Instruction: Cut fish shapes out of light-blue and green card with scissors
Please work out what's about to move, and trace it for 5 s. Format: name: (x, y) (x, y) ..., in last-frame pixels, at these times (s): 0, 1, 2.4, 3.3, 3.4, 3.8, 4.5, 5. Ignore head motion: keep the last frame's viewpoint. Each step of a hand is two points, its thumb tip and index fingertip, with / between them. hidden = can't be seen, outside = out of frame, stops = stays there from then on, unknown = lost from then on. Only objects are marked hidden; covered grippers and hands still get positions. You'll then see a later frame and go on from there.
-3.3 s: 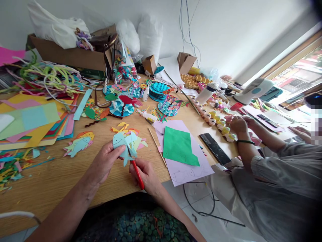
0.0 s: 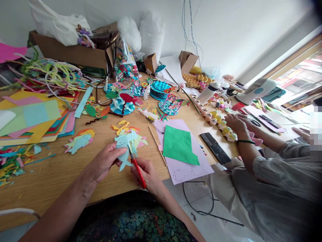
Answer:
light-blue card fish: (124, 151) (123, 153) (124, 154) (123, 156) (124, 156) (124, 157) stops
left hand: (130, 149)/(124, 154) (129, 148)/(127, 151) (131, 147)/(130, 148) (131, 148)/(128, 152) stops

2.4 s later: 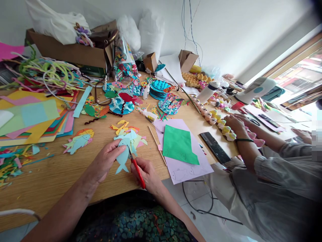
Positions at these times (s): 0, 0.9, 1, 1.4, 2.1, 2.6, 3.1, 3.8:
left hand: (130, 147)/(130, 148) (130, 148)/(128, 152) (130, 147)/(126, 151) (130, 148)/(126, 152) stops

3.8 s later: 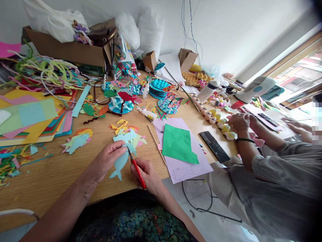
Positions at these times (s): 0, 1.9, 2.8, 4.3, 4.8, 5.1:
red-handled scissors: (136, 167) (140, 166) (143, 162) stops
light-blue card fish: (121, 160) hidden (119, 160) (115, 161) stops
right hand: (130, 165)/(136, 174) (133, 166)/(142, 174) (136, 162)/(144, 170) (137, 159)/(145, 166) (135, 162)/(145, 168) (137, 162)/(146, 168)

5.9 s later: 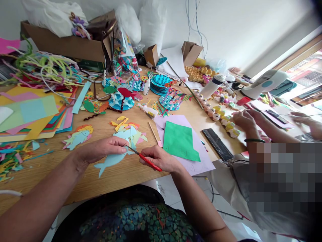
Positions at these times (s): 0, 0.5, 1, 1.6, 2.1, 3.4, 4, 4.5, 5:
red-handled scissors: (144, 159) (144, 158) (145, 159) (144, 159) (144, 158) (124, 142) (119, 148) (135, 158) (155, 158)
light-blue card fish: (113, 159) (113, 160) (113, 160) (113, 160) (112, 159) (113, 143) (91, 132) (87, 134) (75, 139)
left hand: (129, 152)/(126, 155) (128, 153)/(127, 154) (127, 154)/(130, 150) (128, 154)/(130, 152) (128, 152)/(128, 152) (100, 129)/(106, 131) (86, 128)/(86, 128) (84, 131)/(92, 132) (119, 135)/(122, 136)
right hand: (136, 160)/(147, 165) (137, 161)/(146, 166) (137, 161)/(147, 166) (137, 162)/(146, 167) (138, 160)/(146, 165) (108, 150)/(120, 146) (109, 157)/(116, 152) (129, 161)/(133, 161) (150, 160)/(153, 160)

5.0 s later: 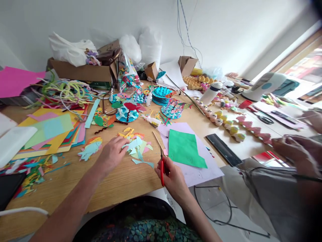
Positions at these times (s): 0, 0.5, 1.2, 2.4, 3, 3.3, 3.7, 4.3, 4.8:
red-handled scissors: (162, 167) (214, 160) (211, 154) (163, 149) (141, 160) (135, 168) (133, 167) stops
green card sheet: (184, 149) (184, 149) (185, 148) (132, 130) (104, 122) (103, 124) (107, 124) (112, 127) (112, 129)
left hand: (127, 145)/(130, 146) (160, 153)/(161, 146) (169, 153)/(168, 149) (134, 140)/(131, 126) (110, 139)/(108, 126) (110, 136)/(106, 125) (112, 137)/(109, 124) (114, 139)/(114, 126) (115, 141)/(114, 126)
right hand: (157, 168)/(160, 169) (206, 161)/(209, 160) (203, 155)/(207, 155) (149, 150)/(150, 151) (132, 158)/(137, 165) (129, 166)/(134, 175) (125, 164)/(131, 174) stops

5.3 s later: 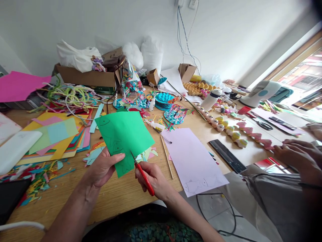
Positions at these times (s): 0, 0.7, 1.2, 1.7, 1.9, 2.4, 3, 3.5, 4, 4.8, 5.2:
red-handled scissors: (141, 172) (141, 173) (138, 174) (140, 174) (139, 174) (140, 175) (141, 177) (161, 186) (141, 174) (137, 171) (137, 169)
green card sheet: (124, 138) (125, 141) (122, 144) (128, 146) (128, 148) (130, 152) (125, 147) (122, 146) (125, 150) (123, 156) (124, 156)
left hand: (127, 151)/(128, 136) (129, 155)/(132, 143) (124, 150)/(125, 143) (127, 155)/(130, 143) (127, 155)/(129, 144) (131, 159)/(130, 149) (125, 153)/(126, 142) (122, 154)/(123, 142) (124, 154)/(126, 143) (125, 155)/(125, 143) (126, 156)/(127, 144)
right hand: (134, 170)/(140, 180) (132, 168)/(137, 180) (131, 170)/(138, 181) (133, 169)/(140, 185) (132, 170)/(139, 184) (132, 168)/(140, 187) (133, 175)/(142, 188) (151, 184)/(162, 194) (132, 173)/(137, 185) (129, 166)/(134, 182) (129, 165)/(132, 179)

